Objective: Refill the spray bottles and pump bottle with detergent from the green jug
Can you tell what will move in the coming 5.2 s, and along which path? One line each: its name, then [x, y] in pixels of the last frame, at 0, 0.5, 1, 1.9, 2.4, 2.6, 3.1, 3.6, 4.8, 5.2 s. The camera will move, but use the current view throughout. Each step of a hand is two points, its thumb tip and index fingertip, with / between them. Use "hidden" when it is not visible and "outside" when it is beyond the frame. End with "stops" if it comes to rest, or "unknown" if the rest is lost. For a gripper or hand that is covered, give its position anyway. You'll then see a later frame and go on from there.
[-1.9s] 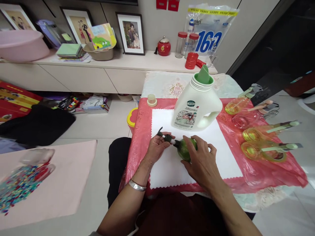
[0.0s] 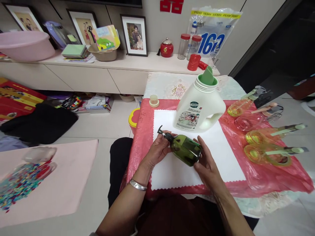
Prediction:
green pump bottle: [186, 149] [186, 149] [185, 150] [183, 151] [183, 148] [184, 149] [184, 148] [185, 148] [185, 154] [189, 159]
left hand: [167, 139]/[169, 134] [168, 141]/[171, 135] [166, 142]/[168, 136] [167, 141]/[169, 134] [167, 140]/[168, 133] [167, 141]/[168, 133] [166, 140]/[167, 133] [167, 141]/[168, 133] [168, 146]/[171, 139] [175, 146]/[176, 136]
right hand: [195, 158]/[198, 138] [199, 154]/[200, 139] [198, 151]/[194, 143] [192, 160]/[195, 142] [194, 157]/[197, 140] [195, 156]/[186, 150] [196, 155]/[196, 140] [194, 156]/[195, 140] [198, 156]/[188, 151] [206, 156]/[190, 150]

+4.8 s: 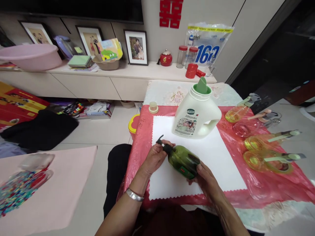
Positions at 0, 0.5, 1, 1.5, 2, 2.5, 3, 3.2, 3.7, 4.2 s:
green pump bottle: [183, 161] [187, 165] [165, 123] [165, 91] [162, 98] stops
yellow spray bottle: [257, 160] [257, 160] [257, 160] [257, 160] [257, 160] [262, 159] [265, 163] [246, 169] [215, 204] [215, 195]
grey and green spray trigger head: [290, 157] [290, 157] [290, 157] [290, 157] [290, 157] [302, 156] [306, 161] outside [264, 190] hidden
left hand: [166, 153]/[169, 145] [173, 152]/[174, 142] [157, 109]/[154, 102] [163, 86]/[163, 80] [159, 92]/[158, 85] [164, 146]/[162, 137] [188, 167]/[190, 159] [208, 169]/[211, 158] [252, 205]/[241, 188] [241, 190]/[238, 179]
right hand: [197, 163]/[187, 157] [205, 163]/[189, 156] unknown

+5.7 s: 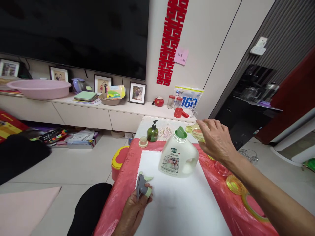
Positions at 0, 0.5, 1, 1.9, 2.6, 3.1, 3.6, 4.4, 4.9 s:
yellow spray bottle: [198, 133] [196, 130] [197, 128] [200, 122] [198, 121] [203, 131] [198, 198] [178, 213] [174, 218]
grey and green spray trigger head: [143, 186] [143, 186] [143, 186] [143, 186] [143, 186] [142, 187] [140, 181] [151, 190] [148, 187]
left hand: [148, 194]/[147, 185] [148, 193]/[147, 185] [148, 194]/[148, 185] [148, 194]/[147, 185] [147, 194]/[146, 185] [147, 193]/[146, 185] [144, 187]/[142, 186] [160, 203]/[157, 190] [156, 197]/[153, 186]
right hand: [204, 138]/[198, 122] [205, 134]/[193, 122] [206, 131]/[194, 121] [205, 124]/[193, 117] [196, 126]/[188, 121] [212, 136]/[200, 122] [202, 206]/[195, 184] [179, 225]/[177, 193] [173, 233]/[174, 197]

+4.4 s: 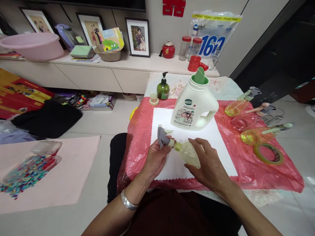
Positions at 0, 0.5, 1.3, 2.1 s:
yellow spray bottle: [190, 154] [185, 157] [185, 159] [182, 165]
right hand: [189, 161]/[189, 140] [184, 165]/[186, 143] [181, 167]/[184, 144] [185, 167]/[178, 150]

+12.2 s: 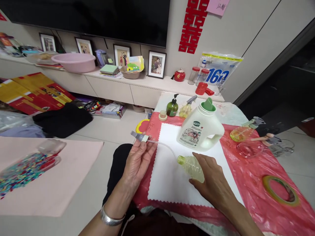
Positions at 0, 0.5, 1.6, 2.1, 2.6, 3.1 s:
yellow spray bottle: [192, 167] [186, 168] [178, 175] [179, 177] [176, 181] [174, 184]
grey and green spray trigger head: [140, 137] [157, 144] [160, 148] [166, 147] [162, 156] [162, 154]
left hand: [146, 141]/[143, 134] [162, 152]/[162, 143] [169, 157]/[168, 149] [174, 158]/[172, 152] [171, 160]/[172, 153] [170, 161]/[173, 154]
right hand: [196, 175]/[193, 154] [185, 176]/[187, 153] [173, 181]/[179, 158] [175, 184]/[181, 159] [179, 189]/[176, 161] [185, 190]/[170, 163]

